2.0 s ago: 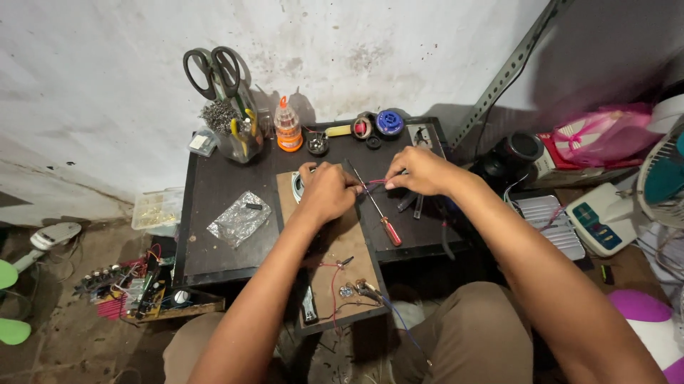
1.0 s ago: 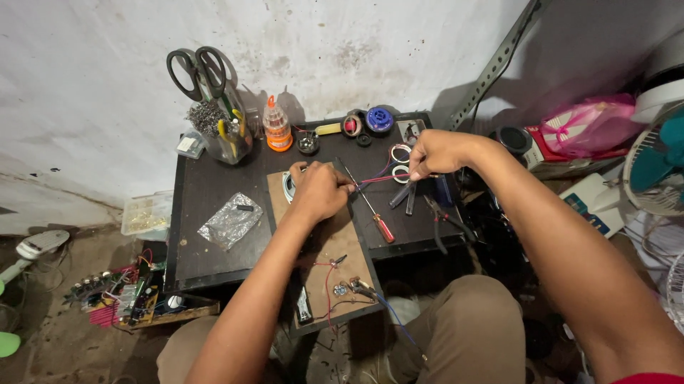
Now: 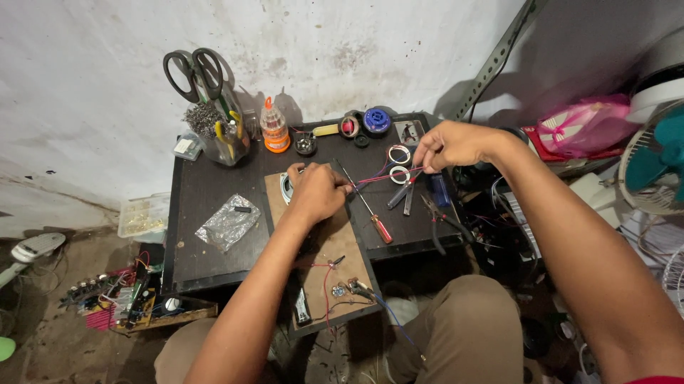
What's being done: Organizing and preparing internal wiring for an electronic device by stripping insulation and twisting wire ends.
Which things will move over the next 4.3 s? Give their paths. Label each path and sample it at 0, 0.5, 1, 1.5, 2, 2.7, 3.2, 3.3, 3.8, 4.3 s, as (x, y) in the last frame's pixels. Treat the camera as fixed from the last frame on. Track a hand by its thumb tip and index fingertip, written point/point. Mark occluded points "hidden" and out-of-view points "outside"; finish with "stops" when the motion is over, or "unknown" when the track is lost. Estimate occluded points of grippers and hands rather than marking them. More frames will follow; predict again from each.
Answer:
red and purple wires: (383, 177) (382, 172) (375, 166) stops
right hand: (427, 175)/(417, 167) (427, 161)/(413, 150) (416, 139)/(408, 126) (413, 137)/(405, 122) (416, 139)/(409, 130) (417, 141)/(413, 134) (416, 140)/(412, 132) (415, 140)/(408, 129) (410, 136)/(409, 119) (408, 133)/(410, 120)

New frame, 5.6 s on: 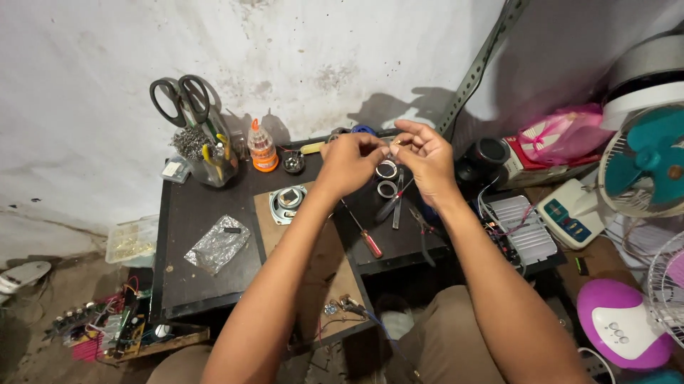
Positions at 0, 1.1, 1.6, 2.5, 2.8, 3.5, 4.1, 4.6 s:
red and purple wires: (387, 151) (390, 155) (366, 182) (364, 182) (367, 183) (366, 184) (365, 184) (361, 178)
left hand: (388, 149)/(392, 146) (390, 149)/(393, 150) (334, 212)/(321, 212) (336, 211)/(336, 209) (338, 212)/(338, 209) (338, 212)/(339, 210) (337, 211)/(337, 209) (333, 207)/(333, 204)
right hand: (392, 148)/(398, 122) (393, 150)/(401, 124) (399, 151)/(406, 126) (399, 151)/(406, 128) (399, 150)/(407, 127) (400, 152)/(403, 133) (399, 152)/(399, 139) (392, 152)/(395, 136)

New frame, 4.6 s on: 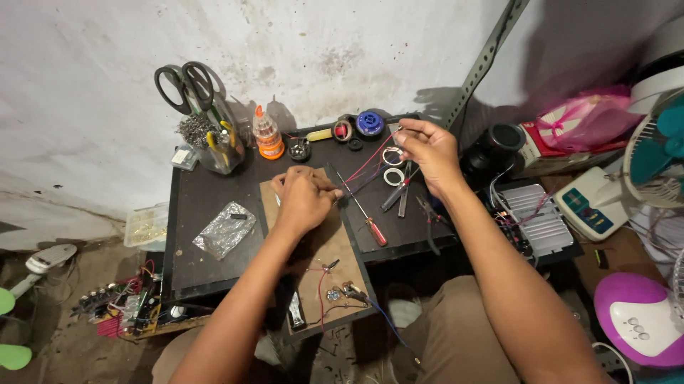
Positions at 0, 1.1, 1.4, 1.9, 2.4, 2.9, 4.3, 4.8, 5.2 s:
red and purple wires: (366, 165) (352, 172) (352, 170) (353, 169) (352, 168) (351, 171) (353, 151) (343, 139) (340, 154)
left hand: (338, 195)/(338, 192) (334, 190)/(334, 187) (332, 191)/(333, 189) (333, 190)/(334, 190) (333, 190)/(333, 187) (331, 192)/(331, 189) (338, 191)/(339, 187) (341, 148)/(347, 143) (345, 136)/(347, 126)
right hand: (398, 138)/(402, 122) (338, 202)/(337, 198) (331, 202)/(329, 196) (332, 202)/(333, 199) (332, 202)/(334, 201) (336, 186)/(337, 185) (345, 171)/(344, 168) (335, 178)/(331, 178) (335, 180)/(332, 180)

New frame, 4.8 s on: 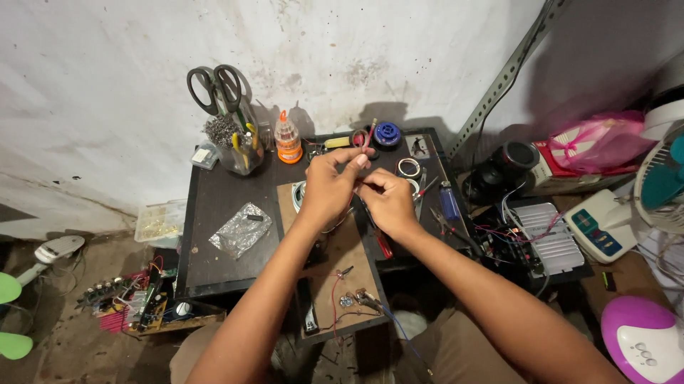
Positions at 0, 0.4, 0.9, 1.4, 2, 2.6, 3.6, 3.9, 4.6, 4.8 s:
red and purple wires: (366, 147) (363, 162) (363, 164) (373, 163) (375, 164) (378, 166) stops
blue lighter: (449, 203) (449, 203) (449, 203) (449, 203) (449, 203) (449, 203) (449, 182) (427, 186) (400, 201) (399, 198)
left hand: (364, 156)/(370, 151) (370, 144)/(373, 135) (343, 160)/(351, 157) (360, 200)/(362, 200) (357, 194)/(362, 193) stops
right hand: (355, 185)/(351, 185) (355, 187)/(352, 187) (355, 184)/(355, 180) (362, 180)/(361, 179) (364, 180)/(363, 179) (368, 172)/(364, 181) (444, 192)/(454, 190) (418, 180)/(422, 170) (389, 194)/(383, 183) (391, 182)/(380, 183)

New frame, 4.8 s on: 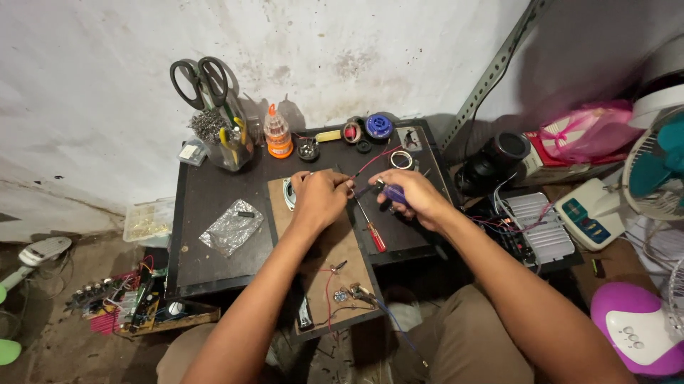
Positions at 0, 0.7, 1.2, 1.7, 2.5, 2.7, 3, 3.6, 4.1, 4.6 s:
blue lighter: (392, 192) (379, 194) (379, 192) (378, 193) (381, 192) (375, 195) (376, 191) (393, 189) (390, 190) (385, 188)
right hand: (384, 176)/(373, 177) (369, 180)/(366, 178) (372, 177)/(367, 173) (370, 180)/(366, 177) (372, 177)/(367, 175) (368, 182)/(364, 179) (369, 176)/(366, 173) (386, 175)/(382, 173) (381, 179)/(379, 182) (374, 182)/(374, 185)

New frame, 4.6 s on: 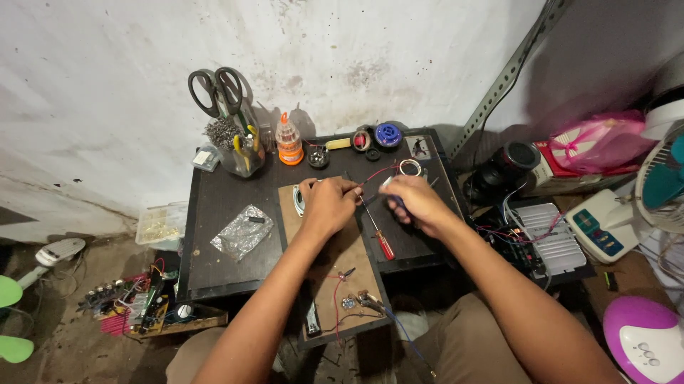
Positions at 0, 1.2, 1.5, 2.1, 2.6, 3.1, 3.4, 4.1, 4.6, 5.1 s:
blue lighter: (393, 195) (400, 167) (402, 167) (400, 166) (397, 191) (391, 201) (385, 197) (389, 199) (401, 208) (401, 210)
right hand: (383, 189)/(382, 192) (374, 168)/(379, 166) (377, 166)/(381, 167) (377, 164)/(382, 168) (386, 164)/(381, 179) (382, 186)/(375, 184) (378, 181)/(374, 179) (381, 181)/(377, 182) (377, 170)/(374, 180) (376, 169)/(378, 168)

